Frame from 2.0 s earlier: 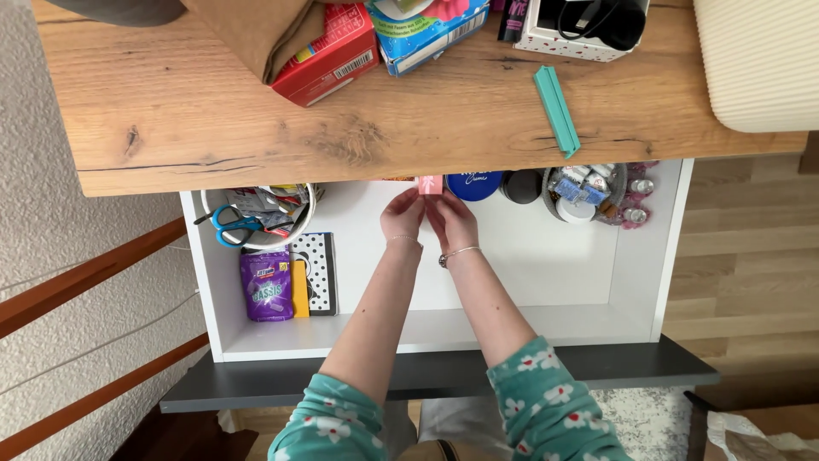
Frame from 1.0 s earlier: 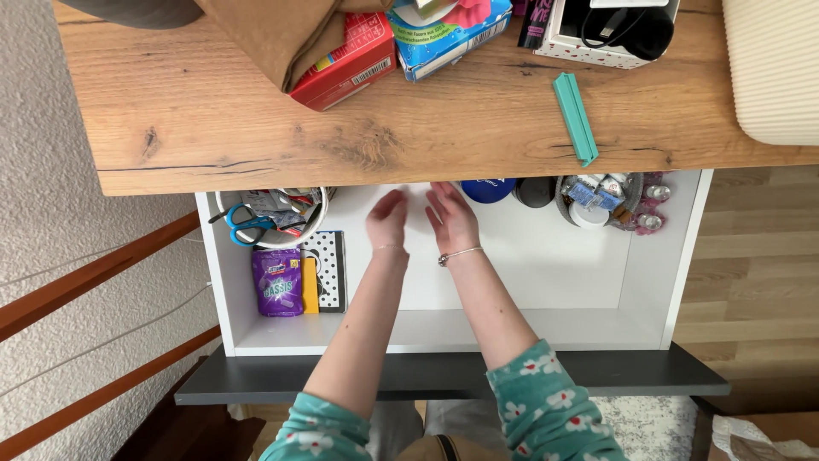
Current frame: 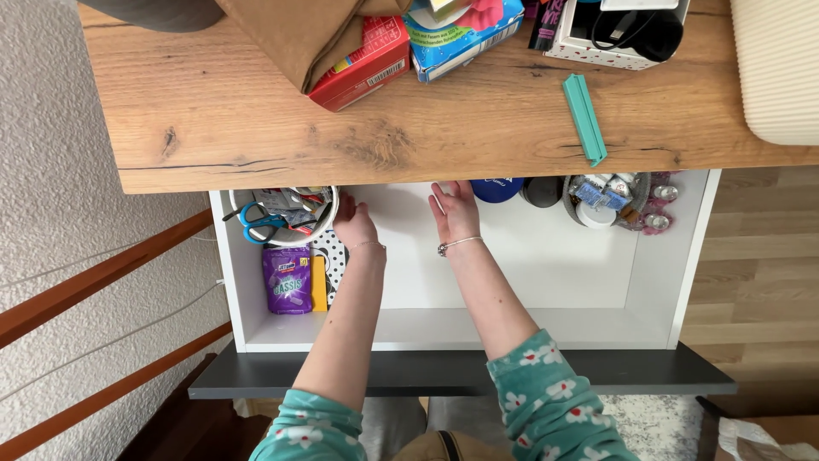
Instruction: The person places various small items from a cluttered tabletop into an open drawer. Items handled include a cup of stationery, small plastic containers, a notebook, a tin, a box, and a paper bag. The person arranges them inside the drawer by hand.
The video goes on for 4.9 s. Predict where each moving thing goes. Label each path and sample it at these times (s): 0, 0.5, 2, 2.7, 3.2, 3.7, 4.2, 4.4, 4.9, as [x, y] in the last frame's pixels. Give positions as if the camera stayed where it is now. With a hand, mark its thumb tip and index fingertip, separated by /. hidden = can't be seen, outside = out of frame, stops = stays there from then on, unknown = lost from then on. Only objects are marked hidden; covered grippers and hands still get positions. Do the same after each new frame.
small red-lined jewelry box with gold jewelry: hidden hidden outside [704, 91] [532, 263] [450, 289] [451, 281] [496, 285] [601, 300]
left hand: [364, 201]/[345, 192] [379, 191]/[349, 177] [589, 69]/[580, 20] [613, 127]/[607, 105] [523, 275]/[511, 262] [414, 291]/[403, 266] [445, 280]/[434, 265] [487, 285]/[476, 269] [593, 305]/[575, 289]
right hand: [441, 194]/[459, 166] [440, 194]/[462, 167] [708, 34]/outside [651, 130]/[740, 42] [542, 281]/[551, 255] [455, 297]/[463, 278] [481, 295]/[484, 277] [585, 292]/[577, 277] [772, 312]/[750, 296]

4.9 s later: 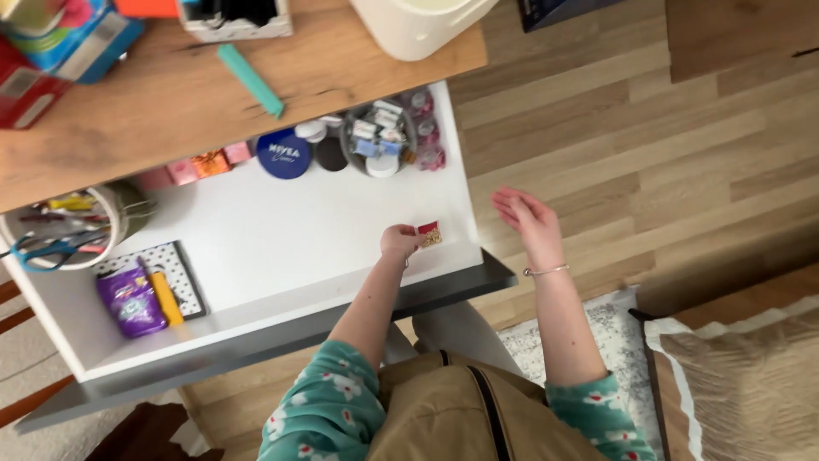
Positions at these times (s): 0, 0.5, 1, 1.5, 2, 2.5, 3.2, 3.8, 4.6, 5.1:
brown cloth pouch: outside outside outside outside outside outside [102, 260] [186, 284] [186, 284] [158, 264]
left hand: [426, 240]/[414, 232] [434, 244]/[423, 240] [372, 188]/[371, 187] [51, 136]/[35, 115] outside outside [63, 274]/[50, 254] [178, 247]/[195, 229] [130, 283]/[166, 249] [121, 278]/[138, 222]
right hand: [512, 197]/[502, 190] [504, 180]/[494, 174] [421, 167]/[409, 158] [169, 111]/[145, 89] outside outside [121, 269]/[96, 212] [140, 287]/[71, 307] [181, 285]/[164, 254] [158, 286]/[144, 239]

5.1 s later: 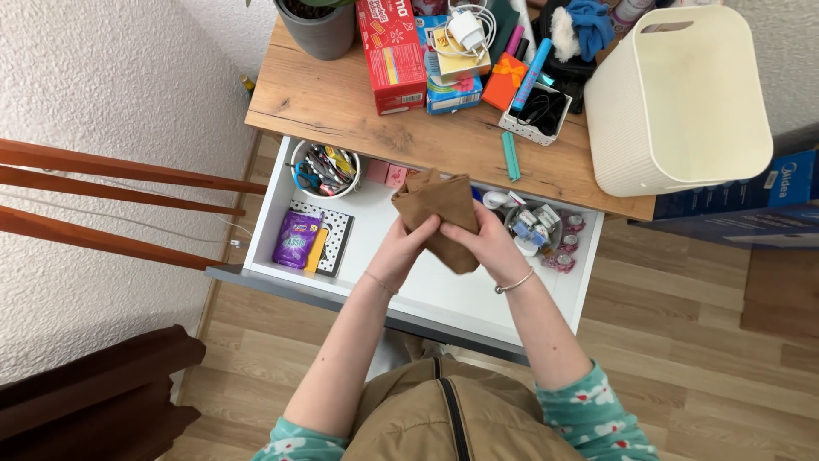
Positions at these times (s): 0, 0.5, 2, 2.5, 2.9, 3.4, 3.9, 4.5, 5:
brown cloth pouch: [442, 218] [359, 160] [315, 100] stops
white charger with cable: [466, 29] [466, 29] [481, 29] [513, 45] [513, 46] [513, 46] hidden hidden hidden
gold gift box with bow: [461, 58] [461, 58] [463, 62] [462, 71] [448, 100] [418, 224] [404, 226] [405, 219] [405, 219]
left hand: [446, 211]/[436, 191] [345, 156]/[346, 159] [467, 106]/[444, 39] [448, 106]/[453, 15] [434, 137]/[432, 64] [415, 249]/[390, 194] [400, 238]/[388, 228] [398, 198]/[401, 185] [402, 190]/[405, 178]
right hand: [436, 229]/[441, 201] [418, 176]/[419, 168] [474, 48]/[492, 12] [504, 65]/[524, 35] [503, 81]/[510, 58] [428, 234]/[428, 235] [408, 235]/[415, 238] [416, 204]/[423, 198] [415, 233]/[415, 210]

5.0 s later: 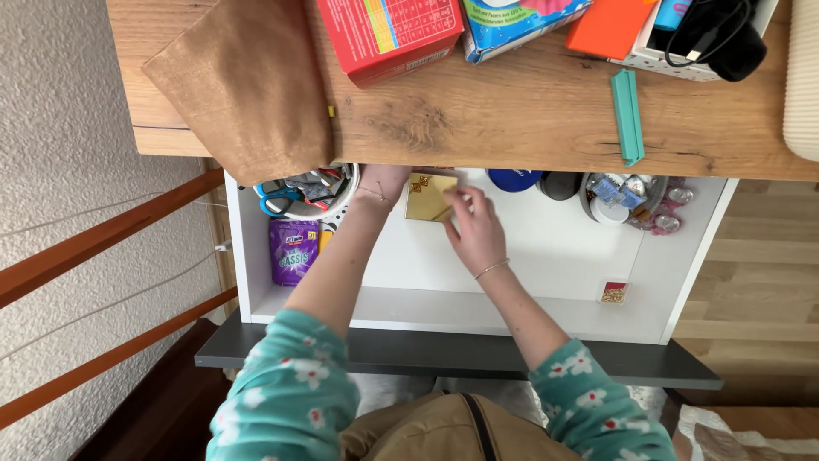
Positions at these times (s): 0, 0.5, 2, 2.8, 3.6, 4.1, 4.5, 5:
gold gift box with bow: [431, 197] [431, 197] [426, 191] [425, 172] [422, 175] [427, 176] stops
small pink patterned box: hidden [420, 192] [410, 174] hidden hidden hidden hidden hidden
small orange patterned box: hidden [430, 164] [441, 178] hidden hidden hidden hidden hidden
left hand: [417, 153]/[418, 136] [408, 211]/[414, 162] [415, 186]/[393, 161] [405, 169]/[390, 156] [405, 157]/[363, 152] [409, 164]/[391, 152] [423, 168]/[374, 152] [417, 165]/[366, 150]
right hand: [450, 222]/[446, 193] [459, 182]/[463, 162] [438, 196]/[453, 181] [435, 175]/[447, 163] [437, 175]/[459, 161] [439, 175]/[448, 173] [439, 174]/[451, 171] [436, 196]/[470, 173]

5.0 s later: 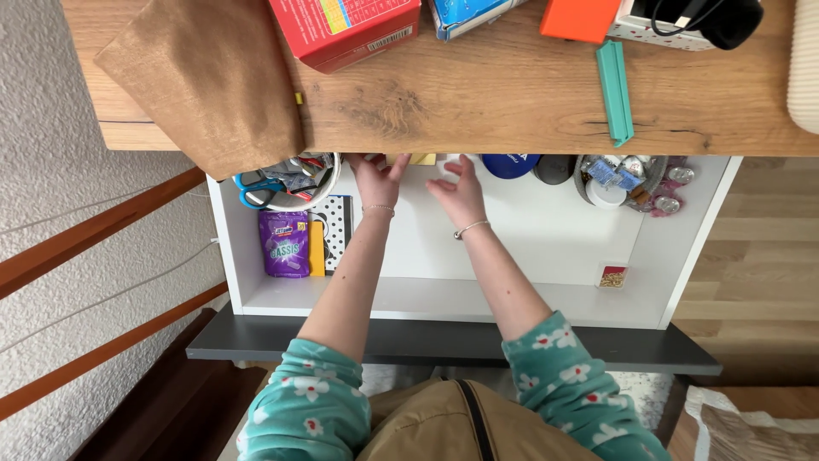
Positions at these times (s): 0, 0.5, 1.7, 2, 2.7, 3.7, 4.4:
blue Denkmit box: [473, 14] [473, 14] [473, 14] [473, 14] outside [605, 320] [580, 293]
left hand: [407, 151]/[353, 137] [405, 171]/[361, 161] [396, 160]/[365, 156] [395, 187]/[368, 173] [401, 179]/[405, 163] [590, 359]/[593, 308] [573, 323]/[532, 269]
right hand: [427, 183]/[462, 158] [420, 198]/[447, 176] [430, 201]/[447, 179] [423, 202]/[431, 183] [446, 2]/[459, 23] [563, 280]/[577, 233] [577, 310]/[578, 274]

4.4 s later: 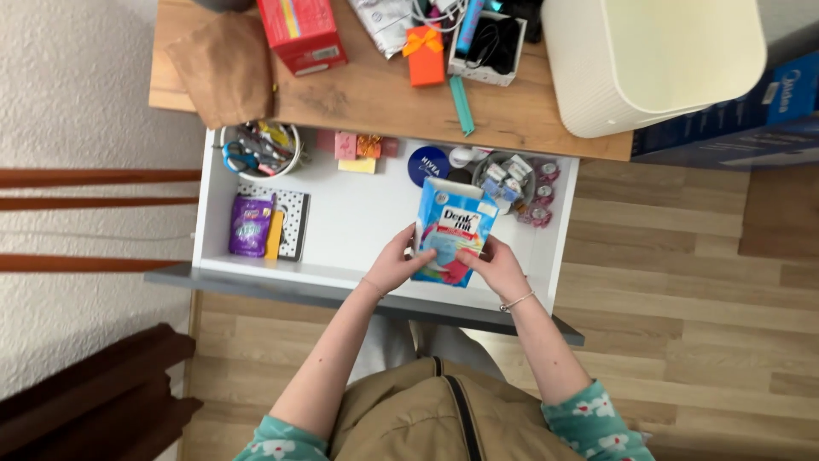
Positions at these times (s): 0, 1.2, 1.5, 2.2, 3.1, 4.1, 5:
small red-lined jewelry box with gold jewelry: [516, 283] [516, 283] [514, 277] [508, 262] [521, 255] [513, 254] [516, 244]
blue Denkmit box: [452, 233] [428, 244] [456, 245] [484, 257] [504, 253] [483, 263] [501, 270]
left hand: [443, 250]/[425, 225] [417, 264]/[406, 251] [447, 264]/[434, 255] [469, 275]/[455, 260] [478, 269]/[477, 220] [455, 278]/[438, 271] [475, 214]/[471, 216]
right hand: [454, 253]/[463, 238] [448, 255]/[455, 248] [510, 279]/[506, 272] [519, 267]/[520, 259] [532, 264]/[534, 255] [522, 262]/[524, 252] [526, 254]/[527, 243]

